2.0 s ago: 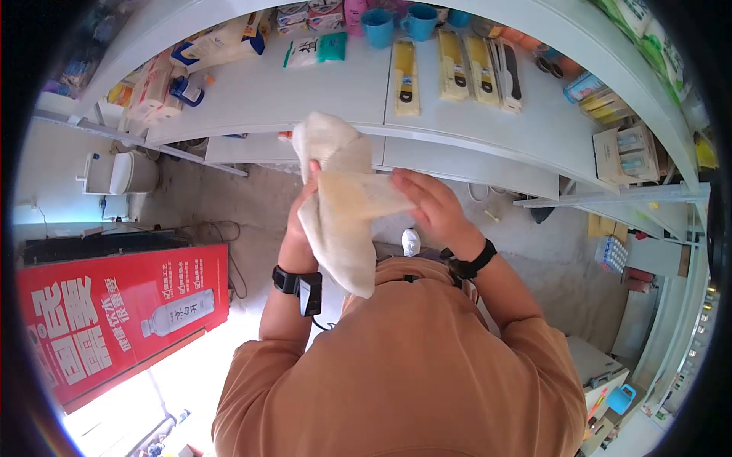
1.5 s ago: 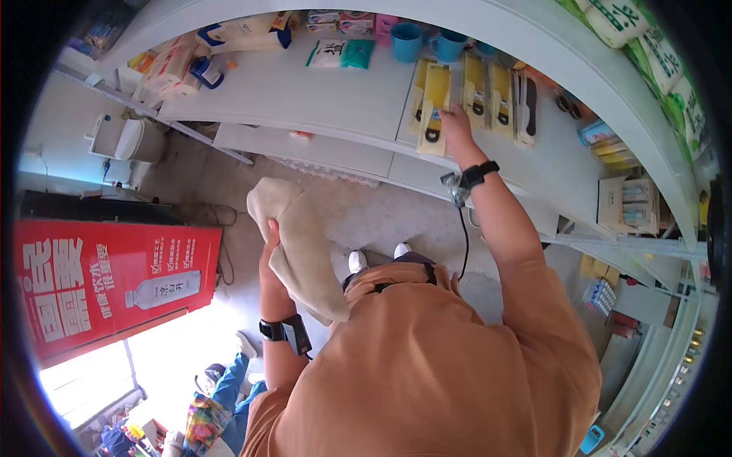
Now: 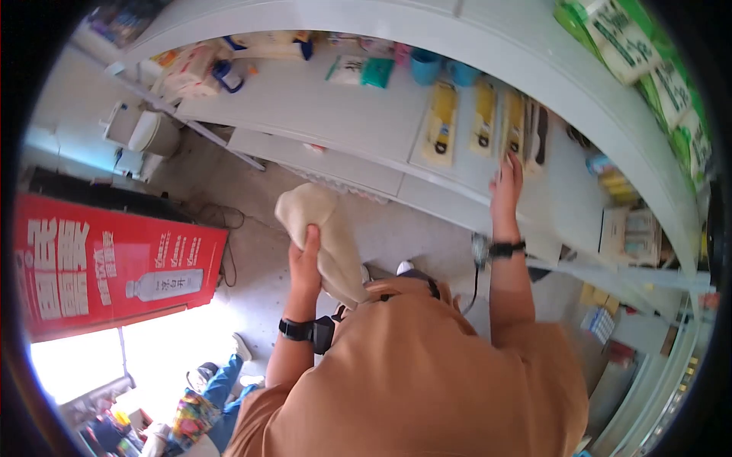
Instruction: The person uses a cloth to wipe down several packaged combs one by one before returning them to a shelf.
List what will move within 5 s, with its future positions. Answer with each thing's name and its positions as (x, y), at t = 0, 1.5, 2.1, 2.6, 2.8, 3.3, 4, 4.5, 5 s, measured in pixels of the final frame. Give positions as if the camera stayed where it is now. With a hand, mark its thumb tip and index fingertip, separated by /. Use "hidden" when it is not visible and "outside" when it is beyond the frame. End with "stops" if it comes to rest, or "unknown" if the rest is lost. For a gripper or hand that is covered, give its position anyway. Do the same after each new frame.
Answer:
white cloth glove: (324, 238) (361, 247) (473, 255) (495, 270) (509, 260) (524, 270) (515, 269) (482, 322) (511, 274)
packaged yellow comb: (485, 117) (394, 280) (469, 297) (497, 325) (486, 330) (496, 328) (483, 349) (508, 309) (466, 326)
left hand: (312, 226)/(321, 218) (352, 229)/(376, 224) (460, 263)/(464, 249) (490, 274)/(492, 257) (492, 289)/(490, 261) (519, 278)/(512, 256) (511, 276)/(504, 264) (495, 297)/(495, 278) (483, 302)/(489, 281)
right hand: (504, 160)/(504, 151) (431, 296)/(438, 271) (490, 317)/(466, 305) (488, 368)/(491, 331) (479, 361)/(487, 339) (492, 341)/(509, 351) (489, 354)/(495, 371) (516, 322)/(533, 314) (478, 348)/(497, 310)

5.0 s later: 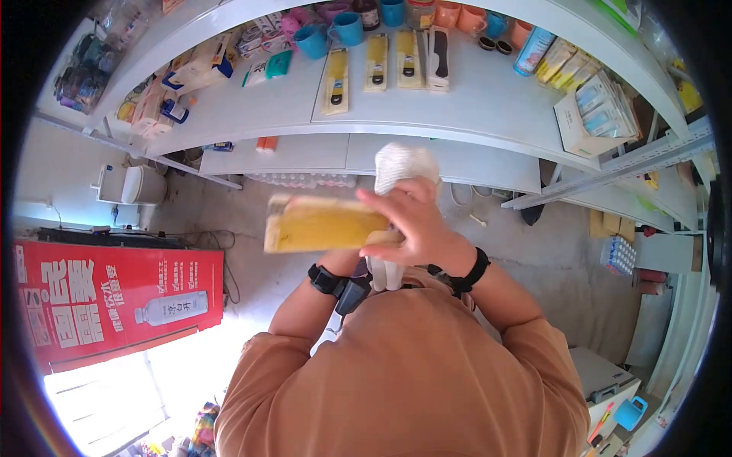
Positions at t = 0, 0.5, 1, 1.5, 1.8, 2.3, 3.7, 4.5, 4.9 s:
white cloth glove: (403, 171) (402, 161) (299, 186) (260, 188) (250, 190) (234, 165) (317, 164) (268, 105) (290, 101)
packaged yellow comb: (334, 225) (315, 207) (370, 146) (327, 81) (328, 68) stops
packaged yellow comb: (376, 63) (376, 63) (376, 63) (376, 63) (376, 63) (376, 54) (327, 132) (307, 114) (324, 150)
left hand: (374, 207)/(384, 189) (382, 198)/(381, 170) (273, 164)/(298, 165) (257, 185)/(260, 185) (244, 183)/(250, 184) (229, 163)/(231, 160) (307, 122)/(330, 124) (282, 132)/(271, 107) (288, 132)/(276, 98)
right hand: (369, 254)/(361, 196) (350, 232)/(355, 177) (370, 152)/(376, 143) (331, 83)/(341, 74) (341, 83)/(349, 73) (369, 75)/(383, 67) (376, 192)/(337, 152) (334, 188)/(308, 133) (334, 171)/(317, 121)

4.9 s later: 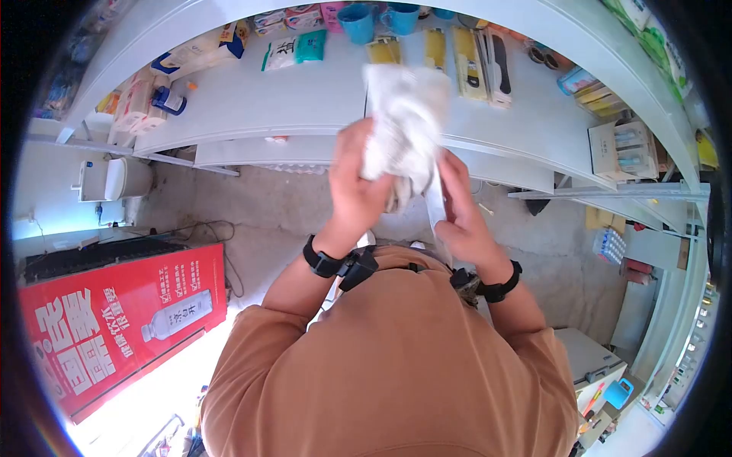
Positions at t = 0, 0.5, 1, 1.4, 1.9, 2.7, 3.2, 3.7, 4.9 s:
white cloth glove: (404, 131) (374, 161) (406, 122) (385, 139) (393, 142) (427, 159) (515, 239) (572, 258) (534, 245)
packaged yellow comb: (435, 194) (420, 175) (420, 168) (455, 182) (438, 177) (447, 202) (580, 240) (600, 219) (560, 233)
left hand: (394, 169)/(389, 125) (393, 176)/(393, 143) (391, 164)/(390, 139) (405, 167)/(387, 125) (406, 186)/(399, 140) (416, 210)/(418, 173) (499, 258)/(516, 228) (526, 260)/(576, 253) (534, 258)/(532, 229)
right hand: (445, 220)/(430, 159) (449, 211)/(417, 184) (452, 213)/(420, 181) (461, 193)/(468, 149) (429, 213)/(446, 157) (432, 231)/(441, 187) (561, 257)/(591, 215) (609, 233)/(602, 201) (596, 217)/(585, 194)

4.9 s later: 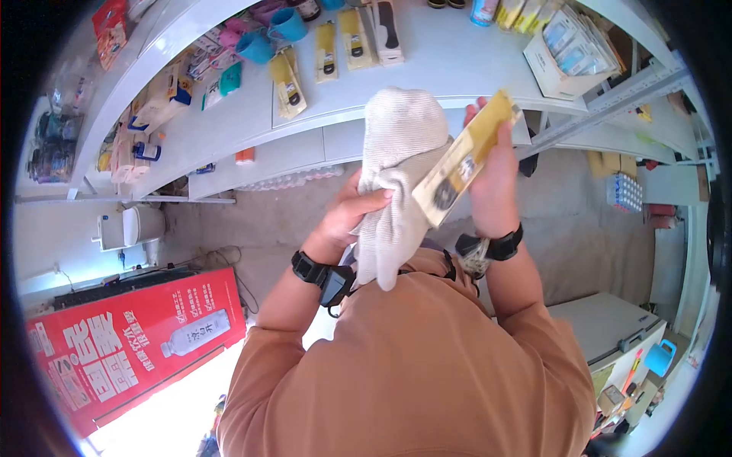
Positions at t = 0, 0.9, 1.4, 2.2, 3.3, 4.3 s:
white cloth glove: (397, 177) (238, 182) (205, 220) (206, 212) (368, 200) (348, 214)
packaged yellow comb: (465, 160) (282, 154) (284, 82) stops
packaged yellow comb: (326, 51) (326, 51) (326, 51) (321, 35) (355, 155) (369, 187)
left hand: (392, 190)/(398, 161) (243, 188)/(241, 173) (204, 221)/(204, 214) (205, 215)/(205, 205) (357, 187)/(357, 160) (335, 194)/(347, 170)
right hand: (512, 124)/(488, 103) (289, 136)/(298, 111) (289, 72)/(295, 66) (320, 64)/(329, 47) (387, 209)/(374, 169) (401, 226)/(390, 197)

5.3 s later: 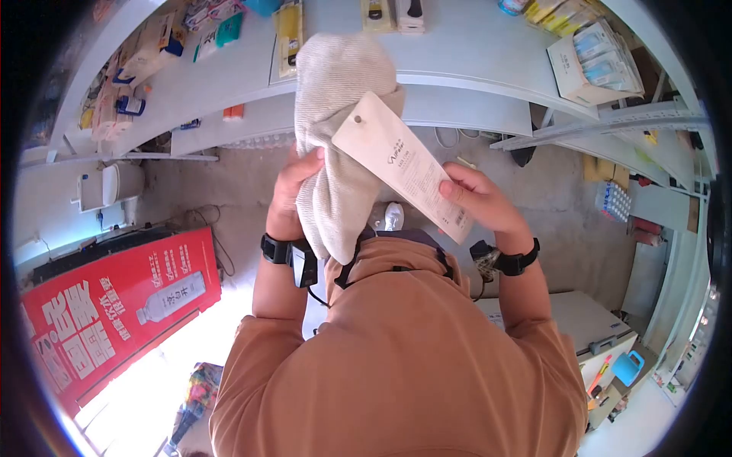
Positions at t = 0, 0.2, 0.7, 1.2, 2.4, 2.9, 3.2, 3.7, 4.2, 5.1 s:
white cloth glove: (334, 154) (337, 184) (289, 176) (269, 181) (306, 225) (312, 185) (322, 208) (322, 205) (252, 179) (199, 220)
packaged yellow comb: (406, 167) (380, 168) (322, 151) (272, 155) (241, 162) (320, 104) (330, 130) (334, 109) (262, 107) (293, 36)
left hand: (326, 154)/(340, 126) (325, 168)/(335, 137) (275, 156)/(292, 129) (248, 157)/(278, 139) (305, 192)/(317, 149) (302, 182)/(312, 148) (320, 191)/(336, 159) (337, 193)/(352, 155) (245, 177)/(262, 147) (190, 225)/(207, 214)
right hand: (439, 186)/(430, 192) (417, 186)/(411, 192) (366, 168)/(364, 155) (320, 214)/(306, 155) (292, 214)/(281, 152) (318, 219)/(303, 163) (365, 174)/(370, 131) (333, 180)/(361, 116) (282, 154)/(283, 102) (300, 38)/(304, 20)

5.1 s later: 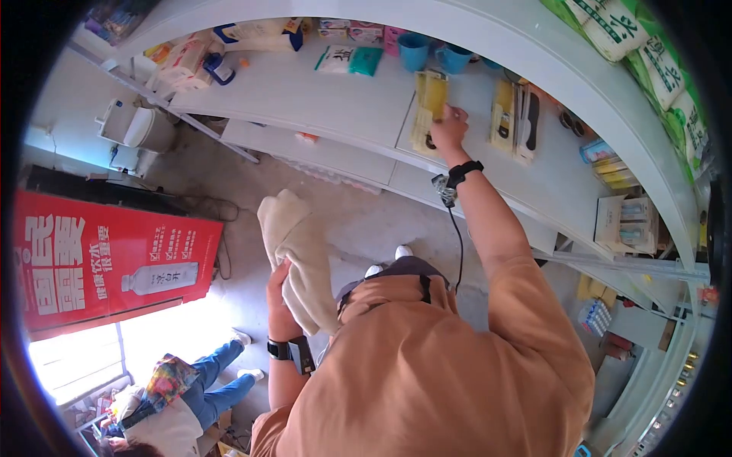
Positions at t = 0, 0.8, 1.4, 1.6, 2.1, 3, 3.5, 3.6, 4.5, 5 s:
white cloth glove: (297, 257) (350, 239) (377, 229) (382, 229) (401, 278) (451, 294) (501, 321) (494, 317) (498, 304) (495, 279)
packaged yellow comb: (503, 113) (504, 108) (459, 174) (431, 220) (431, 254) (495, 281) (529, 292) (522, 294) (553, 341) (558, 352)
left hand: (287, 260)/(306, 253) (344, 236)/(349, 224) (369, 220)/(375, 204) (374, 210)/(394, 204) (403, 257)/(420, 232) (448, 269)/(469, 260) (513, 306)/(519, 284) (510, 302)/(514, 278) (493, 310)/(510, 281) (493, 291)/(502, 262)
right hand: (435, 117)/(445, 101) (498, 123)/(511, 115) (485, 240)/(492, 205) (465, 286)/(449, 257) (464, 317)/(451, 288) (517, 331)/(513, 312) (524, 343)/(538, 326) (518, 342)/(532, 326) (548, 330)/(564, 317) (558, 340)/(572, 327)

